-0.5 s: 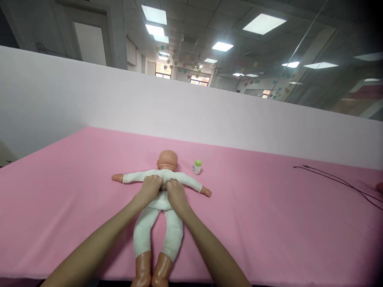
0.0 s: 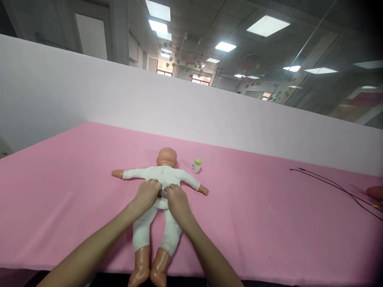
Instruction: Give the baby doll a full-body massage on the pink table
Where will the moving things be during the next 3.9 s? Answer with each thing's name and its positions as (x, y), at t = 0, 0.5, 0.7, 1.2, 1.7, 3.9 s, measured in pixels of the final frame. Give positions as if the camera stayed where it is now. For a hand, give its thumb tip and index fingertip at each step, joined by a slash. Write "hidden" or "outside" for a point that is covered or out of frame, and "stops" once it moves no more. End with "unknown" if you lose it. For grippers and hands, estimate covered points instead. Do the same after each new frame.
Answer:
left hand: (155, 191)/(156, 197) (158, 202)/(160, 207) (161, 203)/(161, 211) (160, 168)/(159, 173) (157, 174)/(159, 179) (153, 201)/(153, 208)
right hand: (169, 193)/(166, 198) (168, 201)/(164, 204) (170, 202)/(164, 207) (172, 168)/(170, 169) (174, 175)/(171, 179) (167, 204)/(163, 210)

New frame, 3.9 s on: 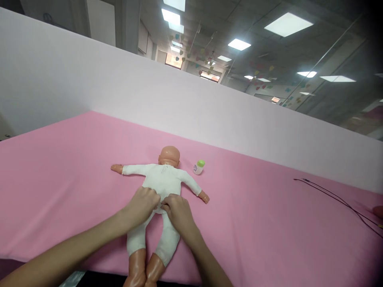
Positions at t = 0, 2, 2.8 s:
right hand: (167, 204)/(163, 210) (169, 196)/(166, 200) (167, 202)/(166, 207)

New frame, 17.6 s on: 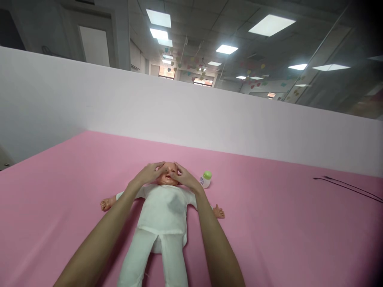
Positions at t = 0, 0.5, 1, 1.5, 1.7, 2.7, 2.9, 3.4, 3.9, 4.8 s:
right hand: (170, 173)/(169, 167) (171, 185)/(171, 163) (174, 183)/(172, 163) (176, 169)/(175, 163) (176, 170)/(176, 164) (214, 222)/(217, 217) (214, 206)/(218, 198) (193, 204)/(194, 194) (198, 199)/(196, 196) (196, 199)/(194, 199)

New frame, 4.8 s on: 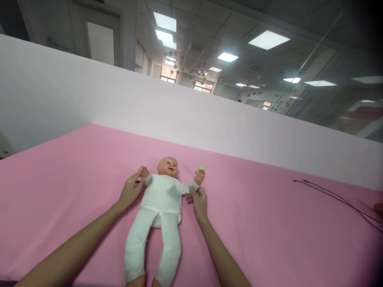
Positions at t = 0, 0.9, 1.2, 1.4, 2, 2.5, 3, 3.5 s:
left hand: (145, 179)/(147, 176) (143, 179)/(145, 175) (143, 178)/(144, 174) (146, 187)/(157, 185) (139, 177)/(138, 172) (147, 189)/(156, 185) (145, 185)/(149, 182) (138, 176)/(137, 174)
right hand: (190, 187)/(188, 188) (186, 190)/(186, 187) (194, 186)/(195, 182) (183, 197)/(178, 191) (197, 185)/(197, 185) (182, 199)/(177, 191) (186, 193)/(187, 186) (193, 188)/(193, 186)

